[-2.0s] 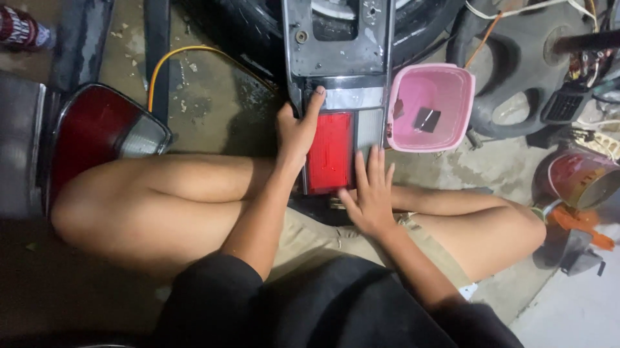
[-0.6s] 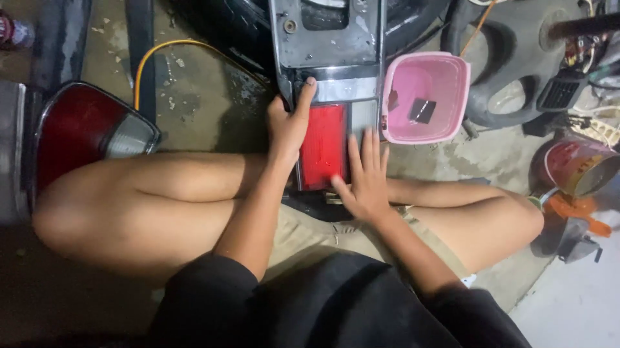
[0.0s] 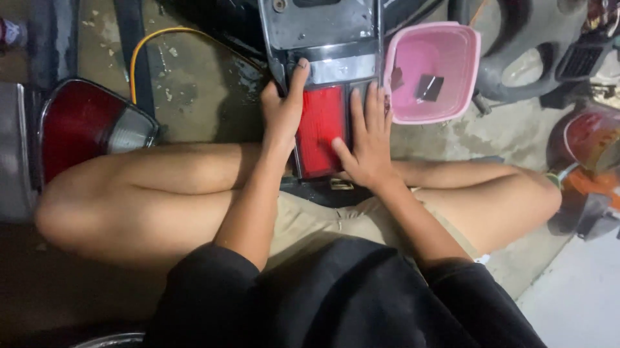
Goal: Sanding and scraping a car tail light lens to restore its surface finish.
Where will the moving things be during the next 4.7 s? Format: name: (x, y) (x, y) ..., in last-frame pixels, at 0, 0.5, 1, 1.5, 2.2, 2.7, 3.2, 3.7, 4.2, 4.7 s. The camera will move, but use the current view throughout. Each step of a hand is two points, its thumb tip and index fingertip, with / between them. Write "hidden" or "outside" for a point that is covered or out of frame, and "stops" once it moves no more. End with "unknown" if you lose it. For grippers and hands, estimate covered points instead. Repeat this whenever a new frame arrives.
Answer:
long grey tail light panel with red lenses: (327, 75) (328, 81) (328, 75) (333, 55) (329, 51) (327, 52) (325, 34) outside outside outside
grey sandpaper piece: hidden hidden hidden (372, 152) (368, 134) (366, 131) (391, 103) (414, 55) outside (358, 80)
left hand: (302, 68)/(305, 74) (302, 71)/(306, 79) (304, 71)/(306, 75) (321, 54)/(302, 70) (319, 45)/(296, 66) (313, 49)/(297, 64) (315, 56)/(290, 61) (306, 69)/(284, 69) (124, 67)/(79, 5) outside
right hand: (334, 139)/(358, 93) (330, 155)/(355, 111) (337, 148)/(361, 107) (386, 186)/(369, 161) (372, 176)/(361, 141) (368, 172)/(357, 139) (406, 60)/(389, 67) (361, 51)/(352, 79) outside (385, 35)/(392, 40)

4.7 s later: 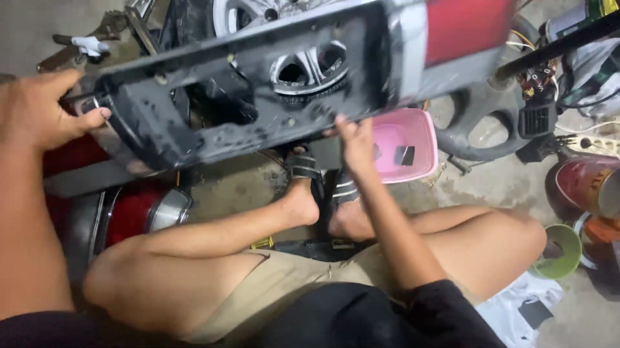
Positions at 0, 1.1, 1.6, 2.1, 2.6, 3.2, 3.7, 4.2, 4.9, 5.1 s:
long grey tail light panel with red lenses: (254, 95) (228, 132) (225, 133) (228, 131) (226, 143) (226, 140) (227, 134) (223, 136) (226, 135) (228, 132)
grey sandpaper piece: (329, 152) (281, 177) (297, 189) (298, 172) (299, 166) (301, 164) (314, 177) (305, 181) (299, 176) (299, 173)
left hand: (102, 115)/(80, 92) (127, 128)/(114, 125) (279, 171)/(262, 166) (295, 169)/(296, 162) (296, 164)/(297, 157) (299, 165)/(299, 155) (309, 175)/(312, 166) (310, 157)/(309, 163) (297, 155)/(299, 171) (296, 154)/(302, 172)
right hand: (340, 120)/(349, 122) (295, 153)/(296, 157) (293, 157)/(303, 159) (372, 147)/(368, 152) (386, 140)/(392, 150) (357, 137)/(393, 108) (360, 144)/(385, 113) (371, 145)/(370, 149) (389, 141)/(380, 136) (367, 150)/(378, 119)

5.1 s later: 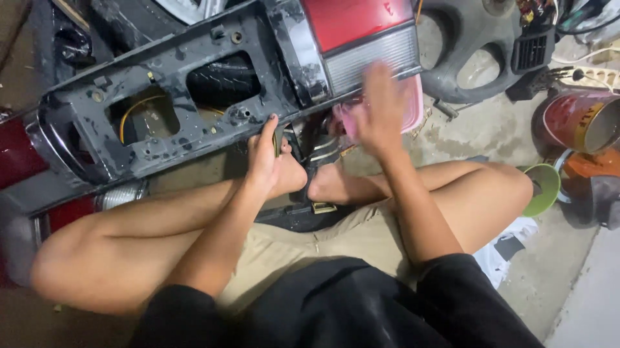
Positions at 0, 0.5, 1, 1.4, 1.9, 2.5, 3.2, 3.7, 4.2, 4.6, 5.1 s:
long grey tail light panel with red lenses: (182, 99) (182, 102) (182, 103) (182, 99) (185, 105) (185, 105) (177, 105) (186, 111) stops
left hand: (270, 119)/(280, 140) (273, 122)/(284, 132) (272, 122)/(281, 135) (275, 119)/(289, 125) (273, 123)/(285, 128) (276, 122)/(288, 122) (277, 117)/(287, 126) (286, 123)/(290, 136) (282, 123)/(290, 131) stops
right hand: (353, 108)/(366, 68) (341, 113)/(371, 70) (313, 125)/(332, 73) (314, 122)/(332, 71) (344, 90)/(374, 46) (317, 96)/(359, 45) (392, 81)/(384, 83) (376, 97)/(390, 106) (343, 74)/(415, 28) (365, 88)/(395, 45) (379, 69)/(399, 25)

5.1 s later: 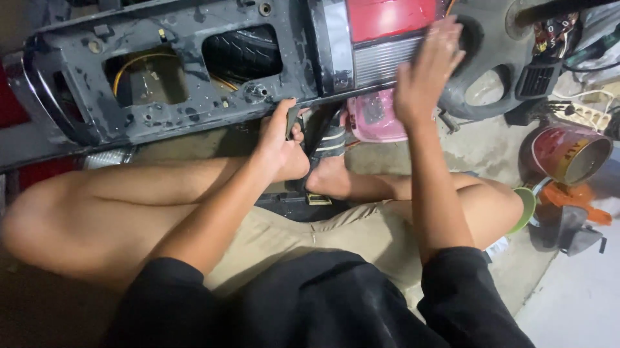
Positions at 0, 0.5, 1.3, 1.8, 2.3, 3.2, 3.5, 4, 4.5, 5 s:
grey sandpaper piece: (292, 121) (295, 121) (298, 133) (321, 134) hidden hidden hidden hidden hidden hidden
left hand: (290, 100)/(303, 110) (295, 101)/(307, 109) (304, 108)/(310, 121) (343, 135)/(343, 124) (335, 108)/(336, 57) (336, 101)/(338, 59) (332, 101)/(334, 59) (333, 102)/(341, 61) stops
right hand: (401, 66)/(433, 26) (337, 83)/(372, 30) (393, 98)/(388, 103) (408, 102)/(414, 110) (349, 58)/(352, 19) (385, 24)/outside (458, 36)/(465, 18) (388, 103)/(387, 114) (421, 87)/(425, 101) (367, 40)/outside

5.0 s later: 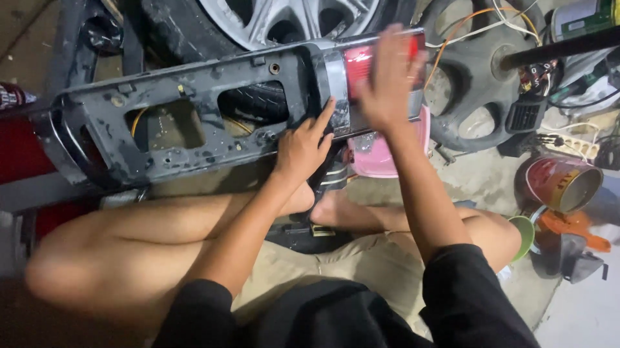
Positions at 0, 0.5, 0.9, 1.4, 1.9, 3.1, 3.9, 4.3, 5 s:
left hand: (327, 135)/(332, 98) (328, 134)/(326, 111) (327, 133)/(329, 97) (326, 136)/(330, 100) (327, 133)/(330, 97) stops
right hand: (356, 82)/(383, 34) (320, 99)/(346, 41) (354, 67)/(389, 25) (345, 86)/(382, 40) (333, 91)/(367, 40) (335, 107)/(347, 62) (342, 100)/(373, 61) (337, 146)/(345, 105) (359, 138)/(364, 143)

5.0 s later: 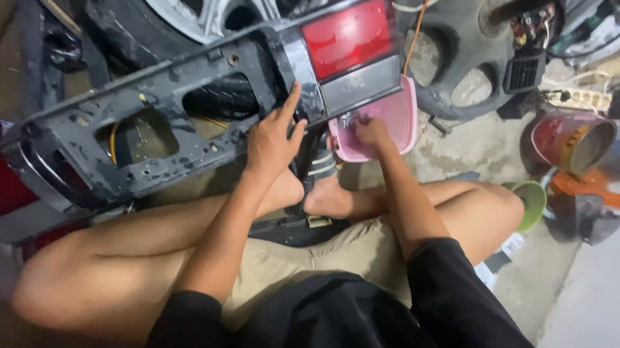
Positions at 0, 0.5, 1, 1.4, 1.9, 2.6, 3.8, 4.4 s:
grey sandpaper piece: hidden hidden hidden hidden hidden hidden (297, 154) (267, 171)
left hand: (303, 123)/(300, 84) (303, 120)/(300, 83) (302, 123)/(298, 85) (302, 124)/(299, 85) (300, 123)/(300, 86) (295, 118)/(292, 89) (162, 105)/(111, 55) (95, 100)/(75, 103)
right hand: (352, 123)/(359, 127) (369, 92)/(371, 116) (319, 53)/outside (312, 77)/(342, 30) (326, 108)/(360, 59) (318, 125)/(319, 103) (313, 141)/(299, 133) (254, 151)/(253, 156)

